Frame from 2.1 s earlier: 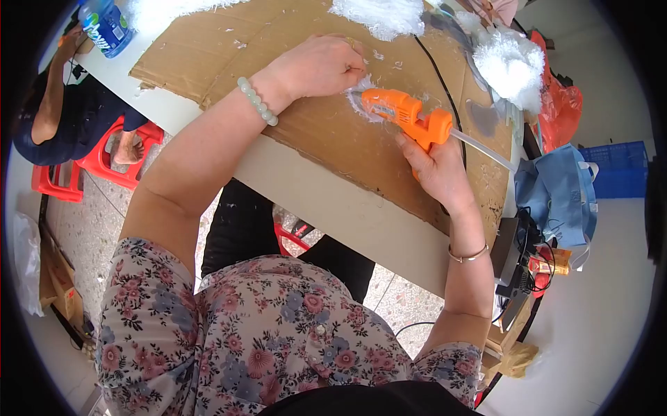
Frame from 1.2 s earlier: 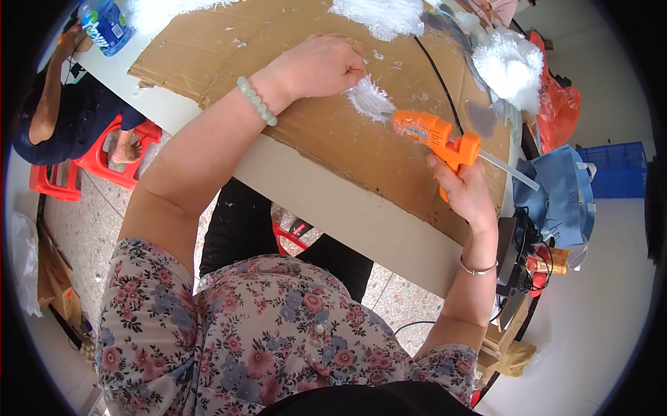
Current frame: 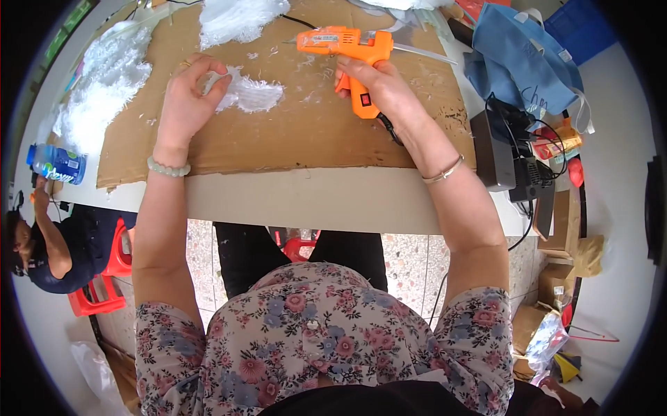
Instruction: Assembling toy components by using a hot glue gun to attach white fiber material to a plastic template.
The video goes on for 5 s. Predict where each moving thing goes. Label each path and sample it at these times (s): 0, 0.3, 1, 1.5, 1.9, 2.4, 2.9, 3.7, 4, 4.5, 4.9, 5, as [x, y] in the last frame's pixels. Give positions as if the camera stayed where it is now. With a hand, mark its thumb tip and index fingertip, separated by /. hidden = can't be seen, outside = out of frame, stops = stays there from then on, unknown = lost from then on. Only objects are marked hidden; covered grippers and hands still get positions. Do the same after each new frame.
orange hot glue gun: [354, 50] [350, 50] [339, 51] [325, 47] [340, 51] stops
white fluffy fabric piece: [250, 93] [250, 93] [244, 94] [244, 91] [246, 92] [251, 88] [245, 89] [234, 91] [239, 90] [235, 86] [237, 85] [240, 82]
left hand: [223, 78]/[221, 71] [234, 110]/[236, 99] [225, 89]/[229, 79] [240, 93]/[240, 89] [236, 93]/[236, 81] [246, 71]/[244, 67] [243, 85]/[242, 79] [223, 74]/[229, 77] [237, 85]/[232, 86] [215, 84]/[215, 79] [221, 94]/[215, 79] [221, 88]/[217, 74]
right hand: [343, 59]/[333, 65] [340, 58]/[330, 65] [327, 60]/[320, 69] [310, 60]/[305, 65] [325, 63]/[317, 69] [327, 58]/[320, 67] unknown

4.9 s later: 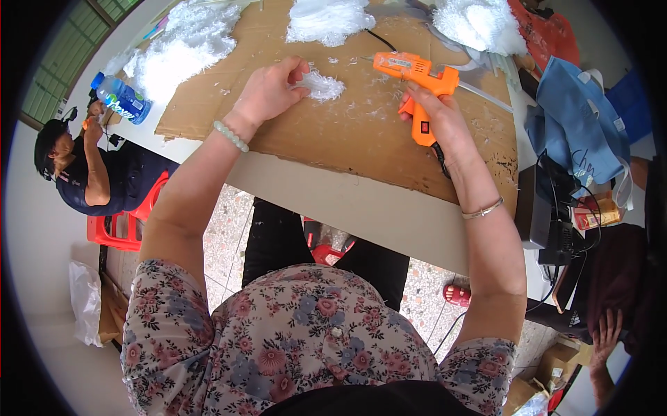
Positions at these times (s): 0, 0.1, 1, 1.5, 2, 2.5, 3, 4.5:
orange hot glue gun: [422, 75] [423, 75] [423, 77] [422, 77] [428, 80] [433, 86] [431, 81] [455, 75]
white fluffy fabric piece: [320, 85] [322, 83] [312, 82] [314, 81] [270, 43] hidden hidden hidden
left hand: [303, 88]/[300, 73] [304, 83]/[303, 69] [295, 78]/[277, 64] [299, 77]/[296, 51] [258, 39]/[268, 23] [162, 32]/[155, 34] [241, 12]/[240, 9] [355, 112]/[377, 109]
right hand: [411, 83]/[402, 87] [412, 84]/[403, 87] [415, 85]/[406, 91] [414, 85]/[406, 92] [422, 90]/[415, 94] [432, 96]/[424, 98] [426, 92]/[416, 93] [446, 74]/[434, 82]

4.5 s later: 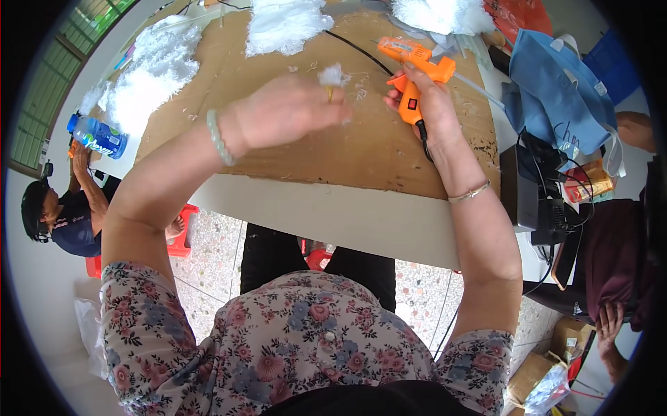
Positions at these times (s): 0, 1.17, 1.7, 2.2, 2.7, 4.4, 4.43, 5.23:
orange hot glue gun: [420, 62] [390, 65] [392, 61] [449, 56] [471, 73] [455, 55] stops
white fluffy fabric piece: [333, 79] [277, 115] stops
left hand: [321, 116]/[342, 109] [267, 96]/[273, 75] [263, 67]/[270, 60] [316, 59]/[312, 62] [403, 57]/[399, 50] outside outside [252, 89]/[251, 84]
right hand: [410, 63]/[399, 72] [375, 73]/[365, 75] [377, 71]/[366, 75] [427, 56]/[421, 58] [456, 65]/[453, 67] [435, 54]/[439, 55] [434, 55]/[439, 55] [432, 54]/[431, 54]

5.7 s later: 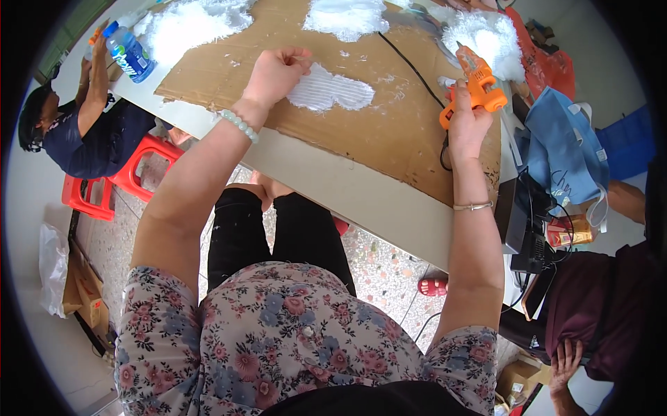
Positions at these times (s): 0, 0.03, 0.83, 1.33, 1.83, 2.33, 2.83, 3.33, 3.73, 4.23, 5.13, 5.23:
orange hot glue gun: [478, 85] [477, 84] [389, 64] [379, 67] [390, 61] [377, 69] [395, 66] [418, 62] [436, 107] [430, 108] [419, 104] [416, 102]
white fluffy fabric piece: [327, 90] [327, 90] [324, 82] [326, 71] [330, 78] [320, 75] [326, 76] [330, 78] [325, 77] [324, 77] [318, 79] [318, 78]
left hand: [305, 63]/[307, 56] [306, 64]/[308, 57] [306, 75]/[307, 63] [297, 86]/[300, 73] [301, 104]/[312, 96] [305, 108]/[312, 96] [311, 110]/[317, 96] [327, 117]/[326, 103] [330, 120]/[323, 109] stops
right hand: [460, 81]/[459, 82] [459, 81]/[457, 82] [373, 70]/[367, 72] [365, 79]/[361, 77] [378, 72]/[368, 72] [365, 83]/[359, 81] [382, 76]/[376, 78] [410, 76]/[405, 79] [426, 127]/[426, 122] [418, 128]/[423, 128] [409, 123]/[417, 123] [407, 121]/[414, 120]

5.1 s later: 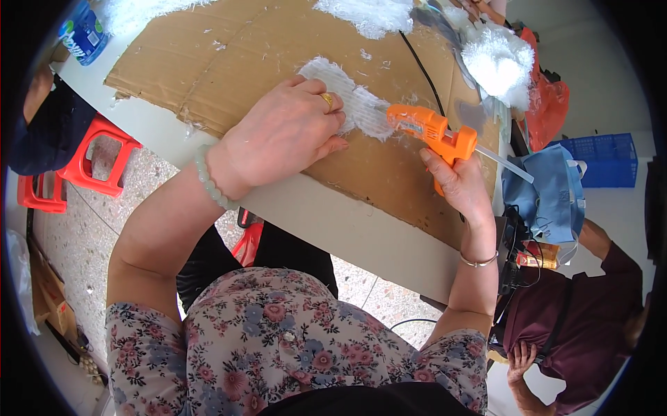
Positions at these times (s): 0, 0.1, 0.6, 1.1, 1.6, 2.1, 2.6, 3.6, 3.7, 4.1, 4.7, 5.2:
orange hot glue gun: [438, 133] [437, 132] [416, 112] [420, 112] [406, 102] [397, 91] [387, 84] [415, 108] [427, 108] [461, 107] [451, 124] [448, 125]
right hand: [424, 154]/[429, 151] [423, 153]/[428, 148] [406, 137]/[415, 127] [408, 138]/[412, 127] [396, 126]/[406, 116] [389, 114]/[399, 105] [380, 110]/[389, 95] [409, 132]/[414, 119] [414, 132]/[419, 123] [450, 121]/[434, 117] [429, 129]/[423, 119] [428, 128]/[419, 120]

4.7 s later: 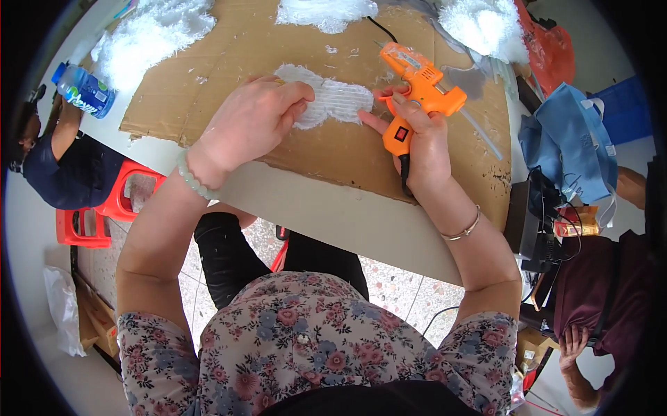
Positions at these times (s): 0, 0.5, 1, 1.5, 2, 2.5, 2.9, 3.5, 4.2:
orange hot glue gun: [422, 85] [422, 88] [421, 89] [421, 88] [417, 61] [404, 67] [400, 68] stops
white fluffy fabric piece: [325, 99] [324, 105] [335, 107] [335, 105] [326, 100] [313, 101] [313, 104] [312, 105] [325, 110]
left hand: [301, 101]/[305, 97] [327, 74]/[333, 77] [328, 94]/[333, 92] [337, 109]/[354, 103] [330, 117]/[349, 104] [264, 72]/[277, 61] [306, 70]/[305, 67] [316, 69]/[310, 67] [307, 98]/[302, 98]
right hand: [400, 97]/[392, 90] [400, 97]/[391, 92] [400, 96]/[391, 91] [402, 95]/[391, 89] [393, 71]/[385, 67] [380, 82]/[377, 78] [375, 84]/[372, 81] [373, 88]/[372, 84] [372, 89]/[370, 87]

